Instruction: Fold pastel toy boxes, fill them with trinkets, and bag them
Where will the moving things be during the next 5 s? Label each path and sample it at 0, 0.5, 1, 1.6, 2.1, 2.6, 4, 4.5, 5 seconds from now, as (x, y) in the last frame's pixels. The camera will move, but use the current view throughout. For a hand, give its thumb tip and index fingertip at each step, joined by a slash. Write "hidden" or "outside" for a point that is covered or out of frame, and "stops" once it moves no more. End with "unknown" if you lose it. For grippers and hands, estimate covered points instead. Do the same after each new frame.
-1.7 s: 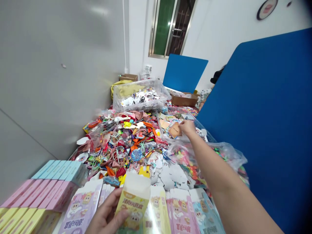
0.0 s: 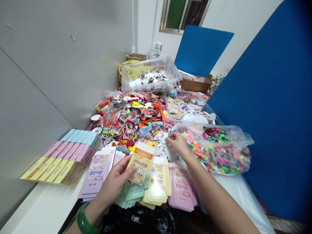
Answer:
yellow toy box: (140, 165) (143, 164) (147, 164) (137, 162) (138, 175) (137, 170) (147, 163) (142, 163) (136, 169)
brown ornate card: (144, 154) (147, 155) (150, 153) (140, 155) (140, 179) (139, 170) (156, 153) hidden hidden
small white sticker: (168, 140) (164, 143) (153, 203) hidden hidden hidden hidden hidden hidden
purple plastic trinket: hidden hidden hidden hidden hidden hidden (208, 130) (145, 149) (140, 159)
left hand: (137, 165)/(138, 154) (141, 166)/(142, 155) (144, 166)/(143, 154) (133, 166)/(134, 154) (131, 184)/(133, 168) (135, 179)/(138, 164) (146, 162)/(144, 153) (141, 163)/(141, 153) (133, 172)/(135, 162)
right hand: (168, 140)/(168, 139) (165, 141)/(167, 146) (157, 153)/(152, 153) outside (160, 213)/(155, 215) (151, 170)/(145, 165) (208, 129)/(211, 131) (147, 150)/(145, 151) (151, 127)/(151, 130)

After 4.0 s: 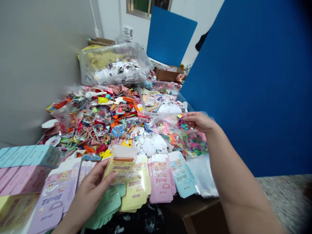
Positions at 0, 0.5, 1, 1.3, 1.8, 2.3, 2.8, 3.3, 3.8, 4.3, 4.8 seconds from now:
yellow toy box: (120, 169) (112, 173) (103, 183) (99, 182) (92, 181) (52, 176) (67, 172) (72, 179) (72, 184) (73, 183) (77, 182)
purple plastic trinket: (181, 120) (112, 156) (108, 169) (103, 169) (98, 168) (51, 158) hidden hidden hidden hidden hidden
clear packet with beaded trinket: hidden hidden hidden hidden (102, 113) (93, 127) (95, 144) (95, 144) hidden hidden hidden
left hand: (117, 170)/(116, 159) (109, 174)/(111, 160) (98, 189)/(102, 174) (91, 189)/(96, 173) (85, 188)/(93, 174) (43, 180)/(55, 163) (61, 175)/(69, 159) (61, 181)/(74, 162) (61, 188)/(76, 167) (65, 182)/(79, 164) (67, 186)/(81, 168)
right hand: (181, 119)/(183, 120) (114, 157)/(113, 159) (124, 126)/(125, 129) (116, 129)/(121, 125) (104, 119)/(106, 118) (95, 123)/(99, 122) (92, 151)/(98, 138) (100, 159)/(88, 149) (95, 171)/(85, 171) (97, 173)/(89, 164) (99, 165)/(101, 159)

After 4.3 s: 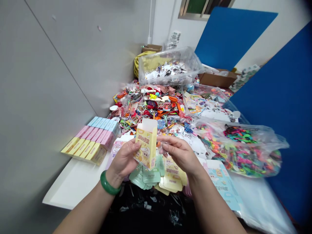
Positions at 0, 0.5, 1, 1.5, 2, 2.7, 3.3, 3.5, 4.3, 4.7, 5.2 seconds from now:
yellow toy box: (146, 146) (148, 146) (151, 144) (153, 151) (153, 164) (153, 163) (156, 163) (157, 161) (149, 150) (150, 156) (149, 150)
clear packet with beaded trinket: hidden hidden hidden (181, 139) (177, 161) (172, 161) (166, 155) (168, 151) hidden hidden hidden
left hand: (143, 143)/(148, 136) (144, 146)/(150, 139) (148, 144)/(151, 137) (149, 153)/(150, 144) (149, 161)/(154, 153) (151, 162)/(155, 151) (155, 163)/(158, 153) (157, 163)/(161, 154) (150, 158)/(151, 151) (149, 161)/(149, 152) (148, 156)/(147, 147)
right hand: (163, 145)/(156, 137) (162, 140)/(161, 138) (161, 143)/(157, 138) (186, 138)/(185, 136) (179, 153)/(180, 157) (174, 156)/(176, 161) (168, 157)/(160, 155) (170, 155)/(169, 158) (170, 125)/(167, 123) (150, 116)/(151, 115) (166, 132)/(169, 126)

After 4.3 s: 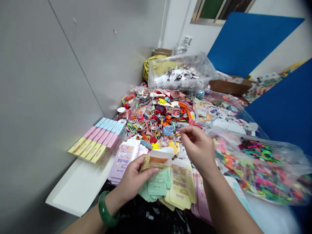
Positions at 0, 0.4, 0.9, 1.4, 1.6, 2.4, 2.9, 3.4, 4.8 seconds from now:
yellow toy box: (157, 160) (159, 168) (156, 159) (156, 169) (154, 168) (163, 166) (158, 167) (162, 165) (98, 156)
orange hair clip: hidden hidden (175, 145) (160, 169) hidden hidden hidden hidden hidden
left hand: (158, 169)/(159, 161) (158, 173)/(158, 162) (156, 167)/(155, 156) (162, 173)/(164, 163) (160, 172)/(163, 160) (158, 171)/(158, 152) (156, 169)/(158, 162) (160, 165)/(161, 163) (101, 165)/(104, 159)
right hand: (182, 135)/(178, 133) (158, 122)/(159, 121) (180, 144)/(184, 139) (168, 177)/(160, 173) (161, 180)/(150, 173) (167, 163)/(165, 161) (167, 172)/(163, 167) (167, 165)/(165, 164) (153, 163)/(147, 159)

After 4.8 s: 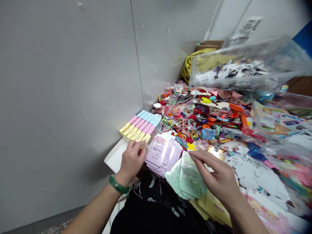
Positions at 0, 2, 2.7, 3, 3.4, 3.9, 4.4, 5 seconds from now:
green toy box: (191, 174) (223, 166) (216, 179) (210, 190) (207, 182) (209, 181) (198, 178) (204, 178)
left hand: (144, 147)/(146, 143) (235, 184)/(234, 173) (218, 164)/(203, 149) (215, 162)/(204, 153) (219, 187)/(219, 186) (218, 198)/(223, 193) (205, 186)/(212, 188) (213, 194)/(216, 190)
right hand: (195, 160)/(188, 154) (239, 175)/(238, 153) (224, 168)/(222, 156) (220, 170)/(219, 177) (223, 176)/(223, 177) (222, 172)/(217, 166) (219, 179)/(215, 174) (219, 175)/(218, 174)

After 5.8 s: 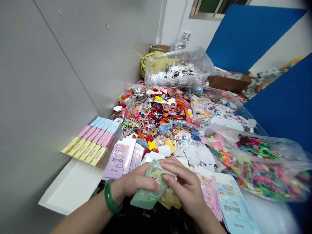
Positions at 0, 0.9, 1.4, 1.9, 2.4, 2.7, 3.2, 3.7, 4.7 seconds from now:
green toy box: (152, 185) (173, 179) (171, 172) (169, 167) (168, 163) (166, 169) (164, 164) (159, 159) (162, 160)
frog picture card: hidden hidden hidden (210, 109) (198, 136) (186, 154) (172, 156) (165, 149) (167, 150)
round white sticker: hidden hidden hidden hidden hidden hidden hidden (194, 137) (198, 144)
left hand: (162, 191)/(168, 179) (166, 164)/(167, 148) unknown
right hand: (166, 175)/(162, 166) (175, 155)/(169, 156) (208, 109)/(211, 109) (218, 106)/(220, 107) (216, 134)/(214, 138) (200, 150)/(197, 156) (193, 135)/(192, 138) (193, 132)/(191, 134) (201, 142)/(203, 133)

